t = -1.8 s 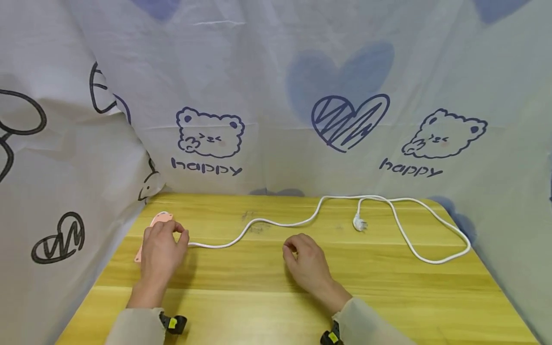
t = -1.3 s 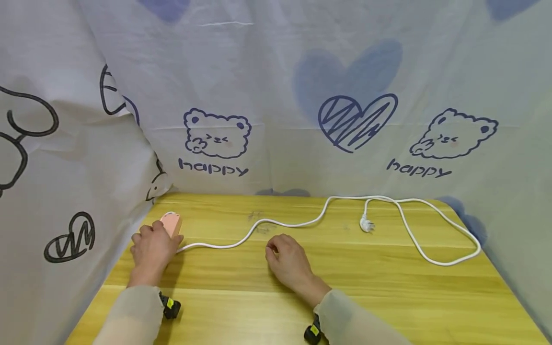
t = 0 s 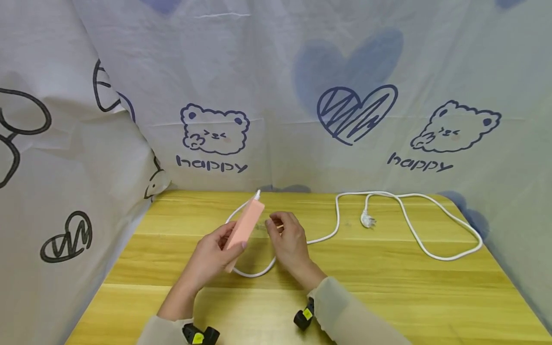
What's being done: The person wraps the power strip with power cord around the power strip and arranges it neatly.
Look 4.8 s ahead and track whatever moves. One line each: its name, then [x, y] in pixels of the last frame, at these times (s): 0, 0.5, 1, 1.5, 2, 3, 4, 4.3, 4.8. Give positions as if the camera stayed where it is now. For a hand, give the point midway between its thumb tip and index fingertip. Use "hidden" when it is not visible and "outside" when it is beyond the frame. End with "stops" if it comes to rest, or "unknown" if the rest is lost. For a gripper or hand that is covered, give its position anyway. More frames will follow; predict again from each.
pink power strip with white cord: [243, 232] [264, 236] [270, 228] [266, 221] [264, 216] [268, 234] [276, 237] [279, 241] [250, 218]
left hand: [242, 228] [261, 233] [271, 230] [267, 218] [264, 215] [266, 236] [275, 236] [275, 234] [248, 214]
right hand: [267, 217] [281, 204] [286, 211] [296, 224] [313, 225] [287, 257] [296, 236] [296, 234] [293, 251]

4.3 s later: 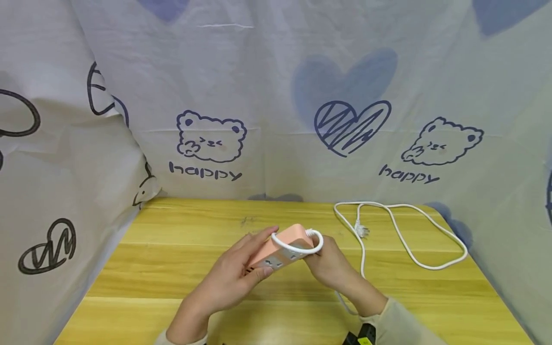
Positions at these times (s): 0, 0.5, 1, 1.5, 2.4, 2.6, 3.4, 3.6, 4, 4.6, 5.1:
pink power strip with white cord: [278, 250] [247, 226] [267, 258] [285, 279] [267, 234] [257, 228] [256, 236] [266, 250] [282, 281] [284, 273] [278, 250]
left hand: [272, 243] [244, 222] [261, 251] [280, 270] [262, 233] [254, 229] [249, 242] [256, 253] [274, 276] [280, 267] [272, 251]
right hand: [292, 243] [289, 260] [287, 258] [285, 239] [280, 246] [283, 255] [286, 277] [285, 271] [290, 243] [285, 241] [281, 241]

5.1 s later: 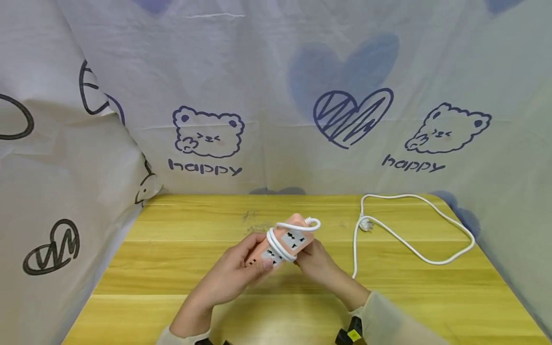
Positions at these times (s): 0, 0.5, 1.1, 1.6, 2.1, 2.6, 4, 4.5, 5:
pink power strip with white cord: [279, 245] [277, 245] [247, 222] [234, 218] [240, 223] [269, 249] [276, 243] [237, 214] [236, 217]
left hand: [273, 247] [272, 245] [249, 223] [237, 219] [238, 224] [260, 250] [268, 239] [234, 216] [232, 218]
right hand: [282, 236] [287, 248] [293, 245] [309, 252] [301, 252] [287, 252] [275, 242] [297, 254] [312, 240]

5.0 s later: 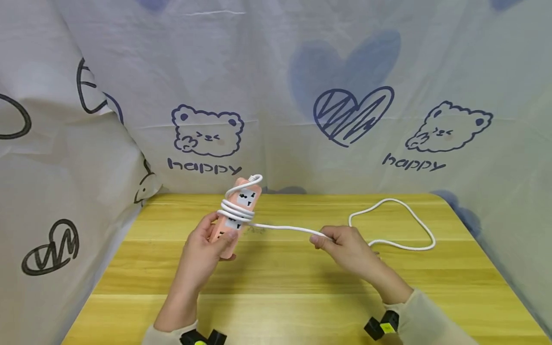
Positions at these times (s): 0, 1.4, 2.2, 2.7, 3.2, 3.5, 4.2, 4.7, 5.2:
pink power strip with white cord: [235, 217] [254, 231] [288, 277] [289, 264] [281, 236] [274, 229] [267, 223] [248, 216] [248, 216]
left hand: [232, 217] [244, 234] [276, 273] [280, 261] [273, 239] [266, 231] [257, 221] [241, 215] [241, 222]
right hand: [312, 240] [289, 251] [286, 234] [287, 237] [280, 238] [275, 242] [274, 240] [275, 251] [276, 262]

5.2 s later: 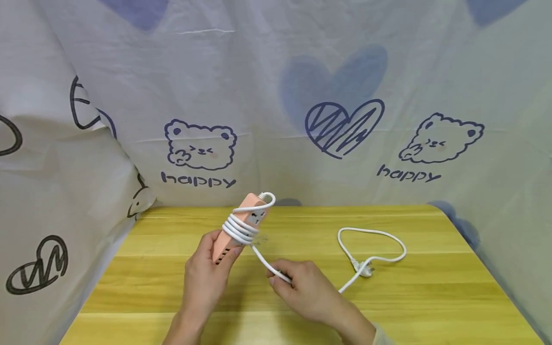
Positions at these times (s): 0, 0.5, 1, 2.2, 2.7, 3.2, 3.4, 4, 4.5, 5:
pink power strip with white cord: [240, 229] [249, 239] [276, 280] [289, 269] [291, 269] [282, 250] [281, 250] [259, 233] [230, 223] [232, 232]
left hand: [233, 235] [239, 245] [265, 278] [279, 268] [281, 272] [279, 259] [274, 256] [257, 243] [229, 233] [225, 239]
right hand: [267, 276] [266, 284] [283, 267] unknown

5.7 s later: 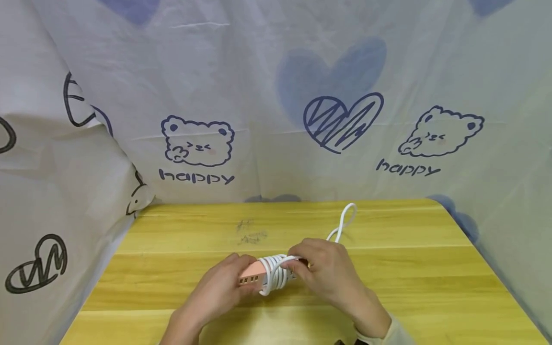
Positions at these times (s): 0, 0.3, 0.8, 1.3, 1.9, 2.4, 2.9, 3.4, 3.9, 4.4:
pink power strip with white cord: [271, 273] [281, 291] [284, 301] [275, 250] [266, 236] [262, 233] [217, 214] [249, 235] [279, 294] [286, 316]
left hand: [261, 272] [268, 285] [268, 288] [260, 250] [257, 246] [256, 244] [220, 227] [241, 243] [267, 288] [269, 297]
right hand: [283, 259] [286, 261] [281, 247] [274, 259] [265, 252] [271, 251] [276, 256] [274, 269] [285, 267] [279, 261]

